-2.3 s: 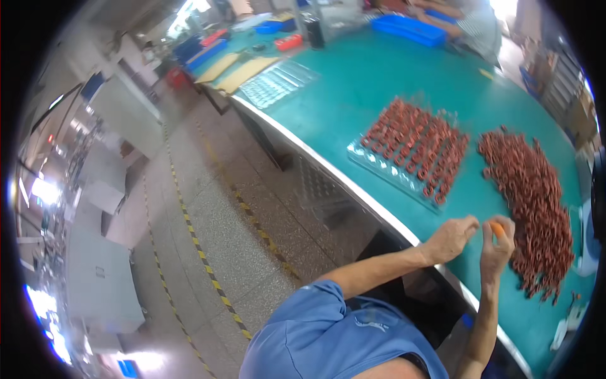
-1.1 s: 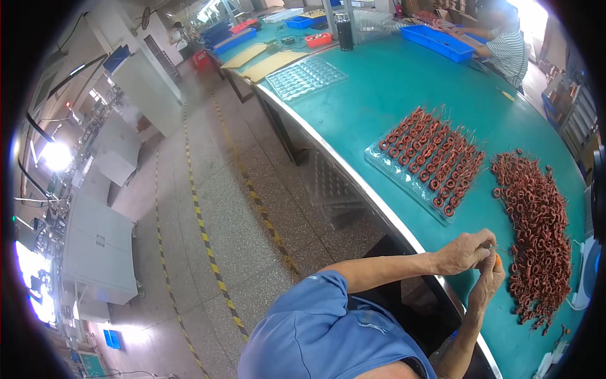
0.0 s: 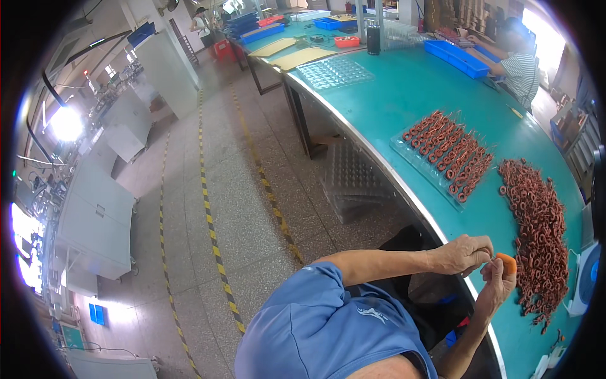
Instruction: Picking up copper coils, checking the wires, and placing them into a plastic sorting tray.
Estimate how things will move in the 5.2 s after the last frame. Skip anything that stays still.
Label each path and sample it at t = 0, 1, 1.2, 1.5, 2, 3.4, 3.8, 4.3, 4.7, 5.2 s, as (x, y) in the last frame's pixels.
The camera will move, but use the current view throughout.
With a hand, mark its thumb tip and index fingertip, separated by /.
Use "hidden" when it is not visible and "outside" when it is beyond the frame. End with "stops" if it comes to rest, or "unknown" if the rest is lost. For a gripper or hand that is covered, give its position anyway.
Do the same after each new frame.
copper wire ring coil: (490, 258) (470, 251) (466, 254) (471, 254) (478, 254) (456, 249) (476, 187) (448, 174) stops
left hand: (488, 257)/(488, 258) (464, 256)/(471, 247) (454, 265)/(465, 255) (452, 260)/(455, 256) (476, 262)/(477, 252) (457, 257)/(462, 250) (447, 237)/(452, 225) (425, 247)/(430, 248) (416, 245)/(421, 246) (450, 242)/(455, 240)
right hand: (500, 258)/(497, 254) (478, 253)/(466, 261) (479, 255)/(468, 264) (471, 257)/(465, 260) (493, 253)/(484, 261) (467, 246)/(477, 237) (477, 186)/(478, 180) (453, 168)/(458, 158) (502, 198)/(501, 193) (498, 223)/(505, 213)

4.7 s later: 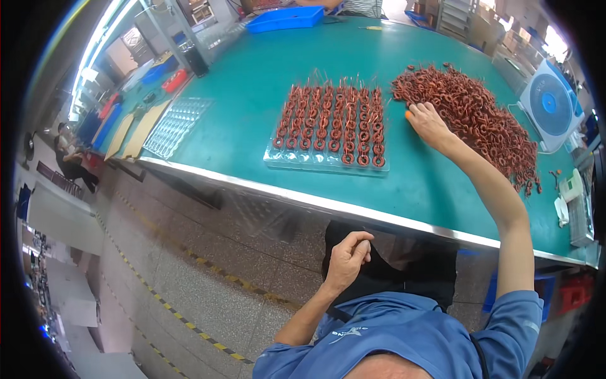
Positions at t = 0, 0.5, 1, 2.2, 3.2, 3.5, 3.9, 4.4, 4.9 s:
copper wire ring coil: hidden (435, 146) (425, 192) (422, 195) (410, 210) (416, 223) (417, 229) (427, 233) (425, 218)
left hand: (366, 241)/(372, 238) (399, 218)/(402, 210) (420, 179)/(428, 183) (428, 194)/(427, 194) (416, 211)/(419, 207) (417, 217)/(420, 218) (420, 232)/(425, 229) (428, 235)/(431, 235) (425, 220)/(424, 204)
right hand: (416, 122)/(412, 118) (432, 153)/(432, 137) (445, 174)/(442, 161) (445, 193)/(443, 191) (439, 198)/(429, 206) (432, 205)/(429, 212) (429, 222)/(429, 218) (440, 224)/(432, 227) (436, 213)/(429, 221)

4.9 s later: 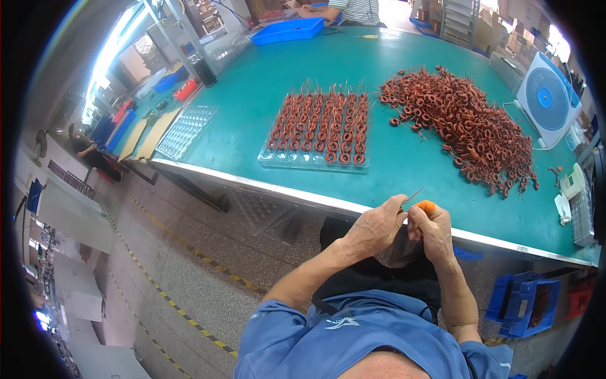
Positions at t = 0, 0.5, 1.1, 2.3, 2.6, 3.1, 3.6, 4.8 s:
copper wire ring coil: (402, 212) (399, 221) (396, 210) (381, 216) (302, 180) (308, 150) hidden (318, 156)
copper wire ring coil: hidden hidden hidden hidden hidden (473, 165) (453, 180) (411, 211)
copper wire ring coil: hidden hidden hidden hidden hidden (467, 176) (433, 166) (461, 185)
left hand: (403, 214)/(401, 199) (393, 238)/(394, 224) (399, 215)/(397, 201) (385, 212)/(388, 201) (307, 175)/(309, 173) (309, 148)/(308, 146) (324, 158)/(319, 149) (412, 219)/(411, 213)
right hand: (413, 207)/(408, 216) (407, 214)/(405, 224) (410, 198)/(407, 204) (413, 183)/(401, 194) (462, 165)/(466, 152) (472, 153)/(474, 149) (449, 169)/(448, 165) (416, 200)/(412, 205)

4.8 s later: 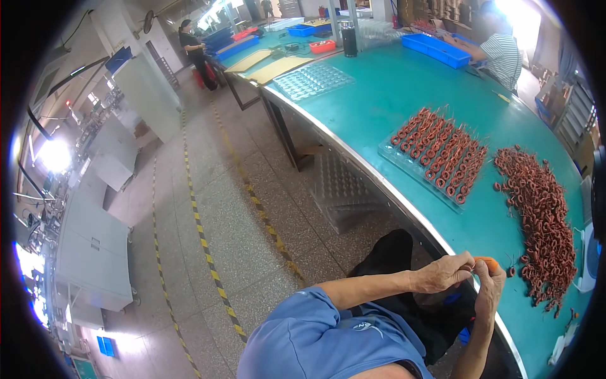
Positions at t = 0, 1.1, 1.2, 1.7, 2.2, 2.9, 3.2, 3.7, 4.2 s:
copper wire ring coil: (472, 266) (473, 258) (471, 256) (477, 264) (474, 269) (457, 265) (458, 268) (469, 262) (448, 265)
left hand: (469, 273)/(471, 268) (475, 255)/(475, 259) (472, 252)/(474, 255) (473, 268)/(478, 263) (473, 266)/(469, 273) (458, 274)/(466, 262) (459, 270)/(466, 268) (465, 263)/(468, 259) (441, 270)/(450, 262)
right hand: (480, 260)/(474, 262) (494, 259)/(483, 259) (490, 257)/(481, 254) (482, 263)/(471, 262) (492, 262)/(483, 263) (483, 257)/(469, 258) (479, 266)/(466, 265) (489, 268)/(481, 268) (464, 265)/(453, 274)

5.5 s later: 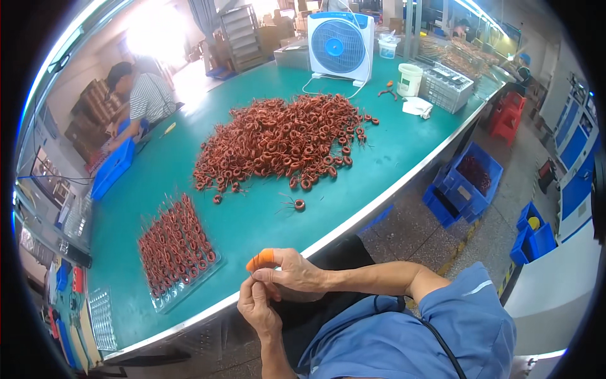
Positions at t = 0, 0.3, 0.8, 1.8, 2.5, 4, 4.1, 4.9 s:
copper wire ring coil: (259, 281) (211, 290) (168, 281) (168, 292) (171, 295) (175, 297) stops
left hand: (256, 281)/(263, 273) (208, 289)/(200, 278) (170, 274)/(168, 272) (165, 290)/(166, 290) (174, 289)/(173, 289) (176, 292)/(175, 294) unknown
right hand: (258, 274)/(252, 265) (295, 197)/(288, 182) (315, 181)/(309, 176) (309, 191)/(306, 185) (310, 191)/(307, 183) (313, 207)/(301, 202) (312, 208)/(300, 203) (361, 298)/(354, 297)

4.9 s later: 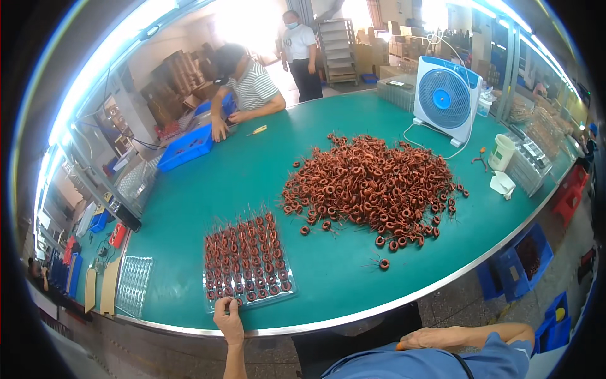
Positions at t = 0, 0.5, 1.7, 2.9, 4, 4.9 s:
copper wire ring coil: (230, 305) (229, 305) (237, 299) (351, 312) (240, 316) (232, 296)
copper wire ring coil: (384, 264) (384, 264) (384, 264) (384, 264) (384, 264) (377, 245)
left hand: (234, 301)/(232, 301) (234, 301)/(232, 301) (235, 297)/(237, 294) (352, 314)/(354, 310) (238, 313)/(239, 311) (238, 297)/(232, 293)
right hand: (405, 356)/(397, 352) (388, 333)/(383, 325) (390, 282)/(385, 278) (352, 308)/(349, 307) (363, 288)/(360, 284) (383, 253)/(380, 235)

